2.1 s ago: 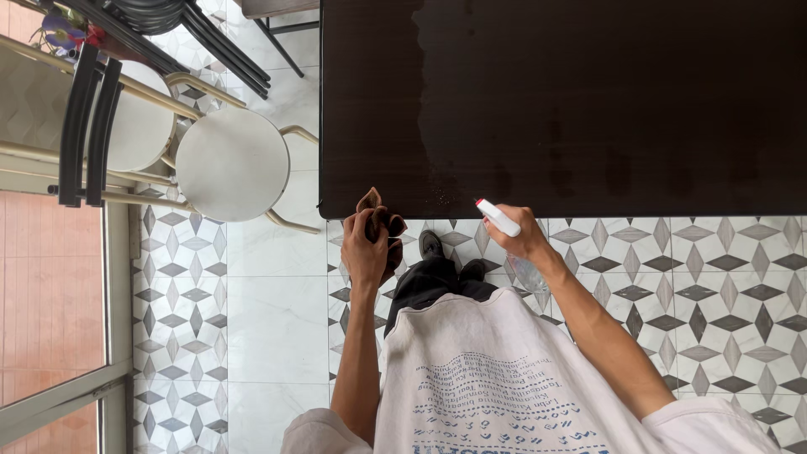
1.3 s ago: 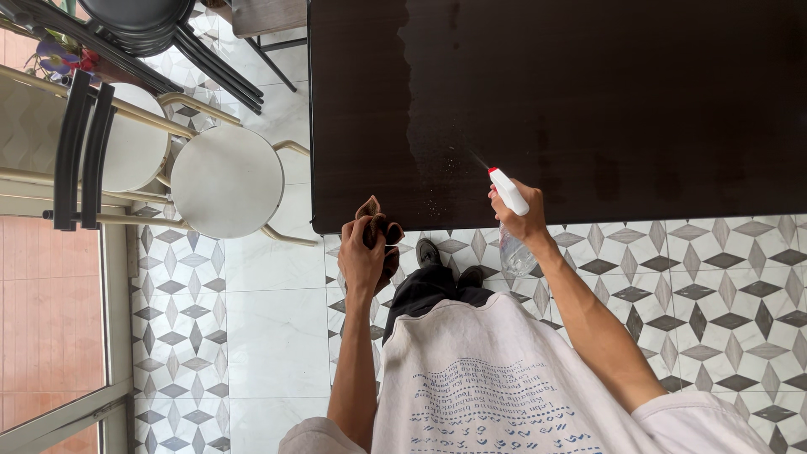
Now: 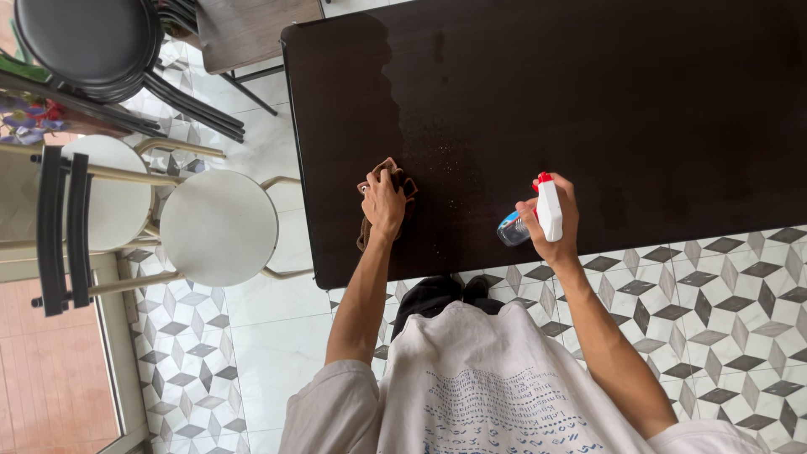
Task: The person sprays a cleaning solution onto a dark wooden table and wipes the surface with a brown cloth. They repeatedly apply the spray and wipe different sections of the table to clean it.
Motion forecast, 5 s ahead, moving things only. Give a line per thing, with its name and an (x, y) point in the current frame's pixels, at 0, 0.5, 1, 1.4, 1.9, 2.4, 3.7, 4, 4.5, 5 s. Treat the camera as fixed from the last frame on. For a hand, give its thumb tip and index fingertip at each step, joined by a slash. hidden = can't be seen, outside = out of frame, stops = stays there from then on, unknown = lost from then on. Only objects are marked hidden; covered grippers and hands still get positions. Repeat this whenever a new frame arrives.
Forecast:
brown cloth: (387, 197) (431, 176) (422, 207) (452, 192) (427, 226) (445, 222) (416, 228) (448, 236) (414, 245) (420, 190)
clear spray bottle with white and red trigger head: (535, 214) (534, 213) (544, 213) (541, 218) (548, 216) (541, 219) (539, 214) (538, 214) (537, 216) (548, 193)
left hand: (399, 187)/(386, 174) (452, 173)/(445, 153) (441, 205)/(434, 186) (473, 193)/(470, 173) (448, 226)/(443, 207) (469, 224)/(465, 205) (434, 220)/(424, 205) (470, 234)/(466, 214) (434, 241)/(422, 221) (438, 188)/(429, 161)
right hand: (519, 205)/(535, 184) (520, 204)/(532, 185) (529, 205)/(537, 187) (525, 213)/(536, 189) (533, 214)/(548, 186) (523, 218)/(545, 183) (522, 216)/(532, 187) (522, 217)/(530, 188) (522, 217)/(539, 186) (537, 188)/(549, 165)

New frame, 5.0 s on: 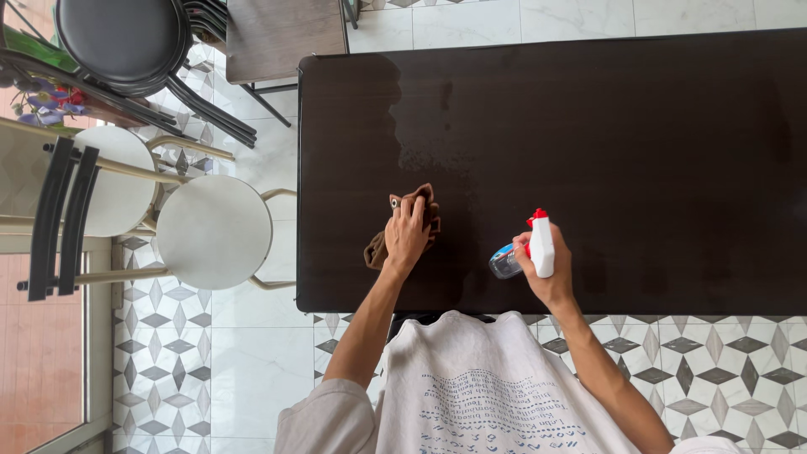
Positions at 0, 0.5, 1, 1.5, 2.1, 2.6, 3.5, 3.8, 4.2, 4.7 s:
brown cloth: (407, 223) (409, 214) (410, 193) (404, 172) (416, 176) (391, 184) (398, 182) (402, 155) (384, 170) (392, 143)
clear spray bottle with white and red trigger head: (527, 250) (528, 216) (520, 203) (519, 197) (520, 194) (515, 191) (509, 187) (500, 187) stops
left hand: (426, 223)/(420, 197) (429, 219)/(416, 192) (427, 197)/(421, 177) (414, 166)/(411, 153) (429, 172)/(423, 143) (409, 183)/(400, 164) (413, 175)/(402, 161) (414, 140)/(405, 130) (397, 154)/(387, 149) (406, 125)/(394, 119)
right hand: (517, 243)/(531, 223) (519, 207)/(529, 197) (511, 196)/(523, 178) (507, 191)/(521, 173) (508, 189)/(519, 170) (502, 189)/(512, 170) (494, 184)/(507, 173) (485, 187)/(496, 182) (488, 187)/(498, 182) (482, 191)/(492, 187)

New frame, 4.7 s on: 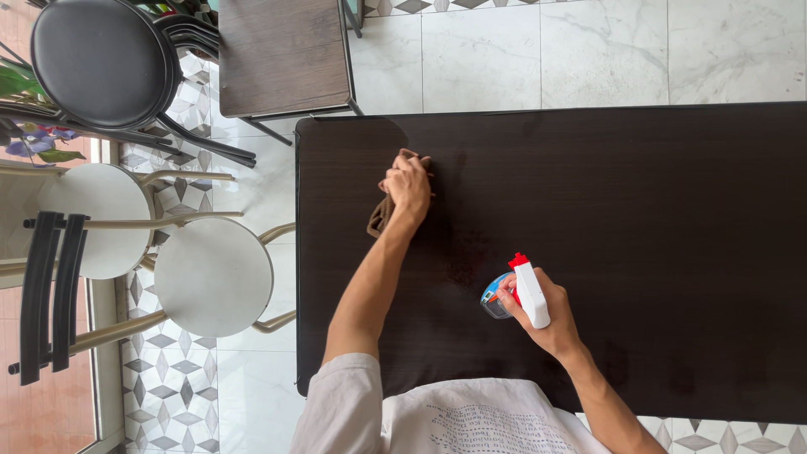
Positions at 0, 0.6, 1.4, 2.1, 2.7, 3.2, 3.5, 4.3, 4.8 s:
brown cloth: (402, 189) (422, 182) (410, 163) (407, 158) (382, 152) (406, 174) (402, 150) (411, 150) (413, 174)
left hand: (417, 171)/(405, 164) (436, 162)/(427, 155) (427, 141)/(412, 135) (425, 143)/(411, 130) (398, 133)/(376, 119) (419, 163)/(412, 147) (419, 136)/(409, 121) (427, 133)/(420, 121) (430, 168)/(426, 151)

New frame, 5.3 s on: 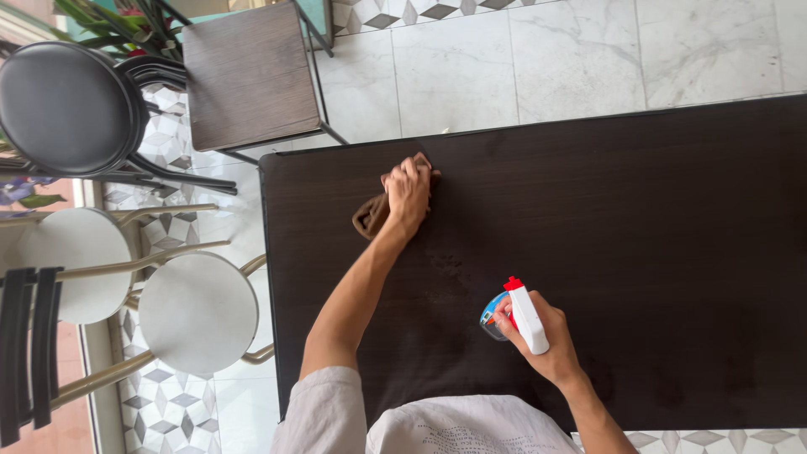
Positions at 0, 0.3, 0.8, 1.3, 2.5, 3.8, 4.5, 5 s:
brown cloth: (400, 195) (376, 205) (407, 232) (408, 219) (406, 241) (400, 277) (417, 286) (428, 283)
clear spray bottle with white and red trigger head: (514, 317) (514, 315) (520, 319) (525, 325) (533, 336) (535, 348) (537, 368) (544, 380)
left hand: (417, 190)/(415, 169) (395, 194)/(387, 178) (423, 224)/(417, 206) (422, 208)/(416, 192) (421, 228)/(414, 218) (418, 268)/(414, 253) (437, 279)/(433, 263) (448, 277)/(443, 261)
right hand: (497, 318)/(509, 312) (498, 318)/(509, 313) (502, 321)/(514, 316) (508, 323)/(518, 319) (515, 332)/(528, 325) (516, 343)/(529, 337) (519, 363)/(533, 358) (524, 374)/(537, 371)

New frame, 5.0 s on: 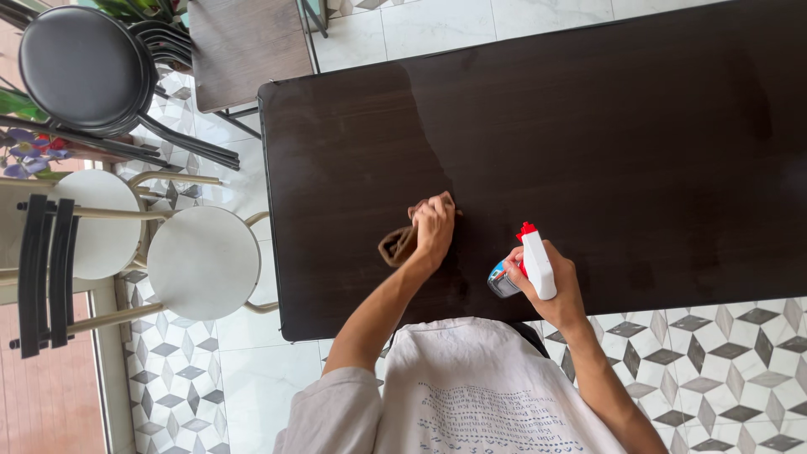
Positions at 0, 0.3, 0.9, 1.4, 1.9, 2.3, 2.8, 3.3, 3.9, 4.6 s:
brown cloth: (422, 228) (407, 247) (430, 261) (425, 246) (415, 275) (431, 278) (414, 282) (415, 311) (431, 297) (348, 278)
clear spray bottle with white and red trigger head: (526, 267) (531, 278) (538, 296) (538, 303) (538, 307) (539, 311) (537, 312) (531, 313) (524, 310) (497, 303)
left hand: (441, 222)/(436, 206) (423, 239)/(418, 223) (446, 259)/(443, 239) (437, 236)/(432, 222) (432, 273)/(428, 250) (452, 269)/(446, 255) (430, 271)/(422, 258) (434, 298)/(427, 288) (447, 296)/(434, 274) (359, 270)/(335, 258)
right hand: (508, 264)/(519, 261) (514, 274)/(525, 271) (520, 293)/(531, 288) (520, 301)/(530, 297) (521, 307)/(531, 301) (521, 311)/(531, 305) (519, 310)/(529, 304) (512, 312)/(520, 305) (506, 310)/(515, 303) (478, 303)/(488, 295)

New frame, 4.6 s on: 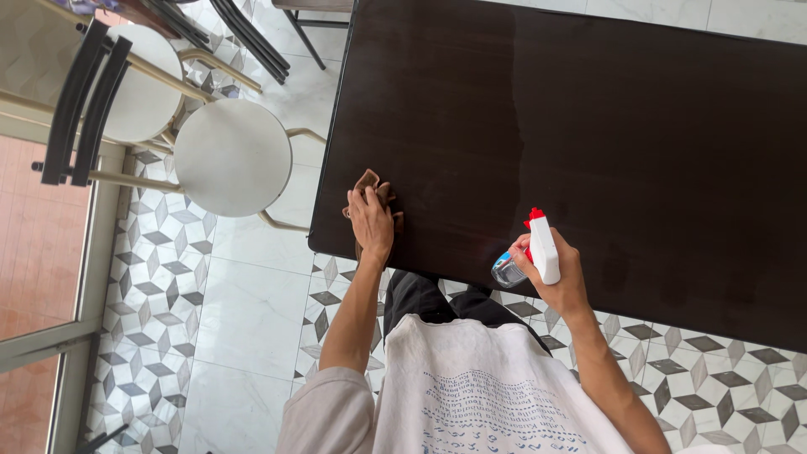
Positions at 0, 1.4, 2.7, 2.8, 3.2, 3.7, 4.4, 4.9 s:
brown cloth: (375, 209) (409, 169) (404, 126) (417, 130) (427, 176) (377, 156) (368, 88) (394, 63)
clear spray bottle with white and red trigger head: (531, 255) (509, 218) (506, 199) (506, 198) (502, 202) (487, 192) (472, 167) (473, 169)
left hand: (386, 205)/(368, 186) (437, 169)/(422, 143) (429, 123)/(416, 96) (442, 131)/(434, 103) (454, 187)/(455, 162) (397, 148)/(381, 129) (388, 78)/(371, 60) (419, 53)/(403, 31)
right hand: (512, 250)/(523, 246) (493, 214)/(504, 210) (490, 194)/(502, 192) (491, 194)/(502, 192) (487, 197)/(498, 195) (472, 187)/(482, 185) (458, 165)/(468, 163) (459, 167)/(469, 164)

